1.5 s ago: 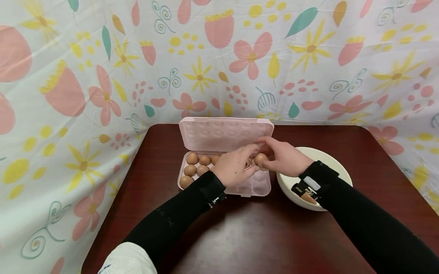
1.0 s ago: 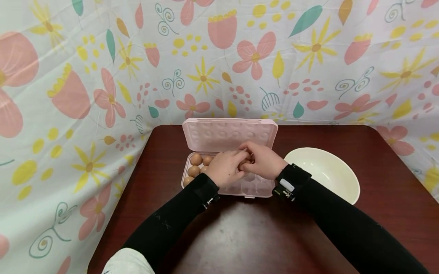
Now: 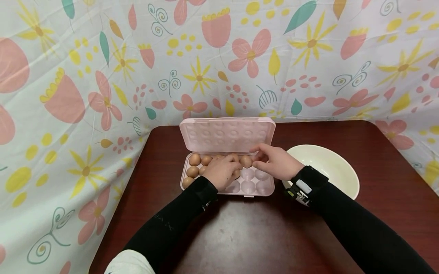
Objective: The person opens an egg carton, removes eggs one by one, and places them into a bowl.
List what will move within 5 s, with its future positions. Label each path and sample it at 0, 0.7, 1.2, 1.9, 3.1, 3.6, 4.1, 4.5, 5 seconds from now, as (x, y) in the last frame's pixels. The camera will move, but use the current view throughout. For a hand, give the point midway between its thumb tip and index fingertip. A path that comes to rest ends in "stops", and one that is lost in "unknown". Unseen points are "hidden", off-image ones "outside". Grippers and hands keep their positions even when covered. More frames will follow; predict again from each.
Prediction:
brown egg: (314, 196) (314, 196) (314, 196) (319, 198) (296, 173) (277, 175) (264, 177) (244, 179) (213, 180)
left hand: (245, 172) (259, 171) (275, 174) (281, 177) (286, 175) (289, 174) (273, 176) (254, 178) (223, 178)
right hand: (259, 158) (300, 166) (311, 177) (316, 194) (298, 168) (280, 165) (267, 166) (249, 172) (252, 177)

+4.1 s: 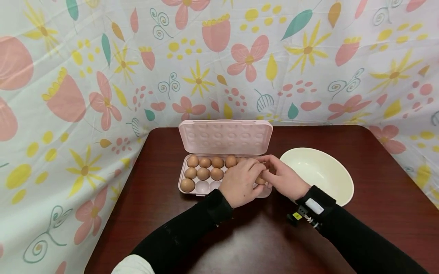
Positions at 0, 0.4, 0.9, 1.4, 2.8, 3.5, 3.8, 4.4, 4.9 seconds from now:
brown egg: (261, 178) (242, 180) (211, 180) (203, 183) stops
pink plastic egg carton with hinged lid: (226, 155) (226, 155) (226, 155) (226, 155) (226, 155) (225, 155) (225, 155) (225, 157) (223, 165)
left hand: (270, 177) (251, 179) (221, 179) (213, 182) (193, 154) (196, 131) (194, 135) (194, 154) (202, 178)
right hand: (264, 167) (247, 173) (249, 178) (262, 179) (271, 175) (264, 136) (265, 138) (262, 141) (243, 157)

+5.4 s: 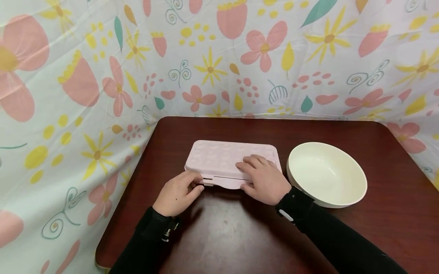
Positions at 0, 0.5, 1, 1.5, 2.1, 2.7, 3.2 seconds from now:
left hand: (209, 185) (211, 182) (220, 175) (220, 174) (220, 175) (222, 170) unknown

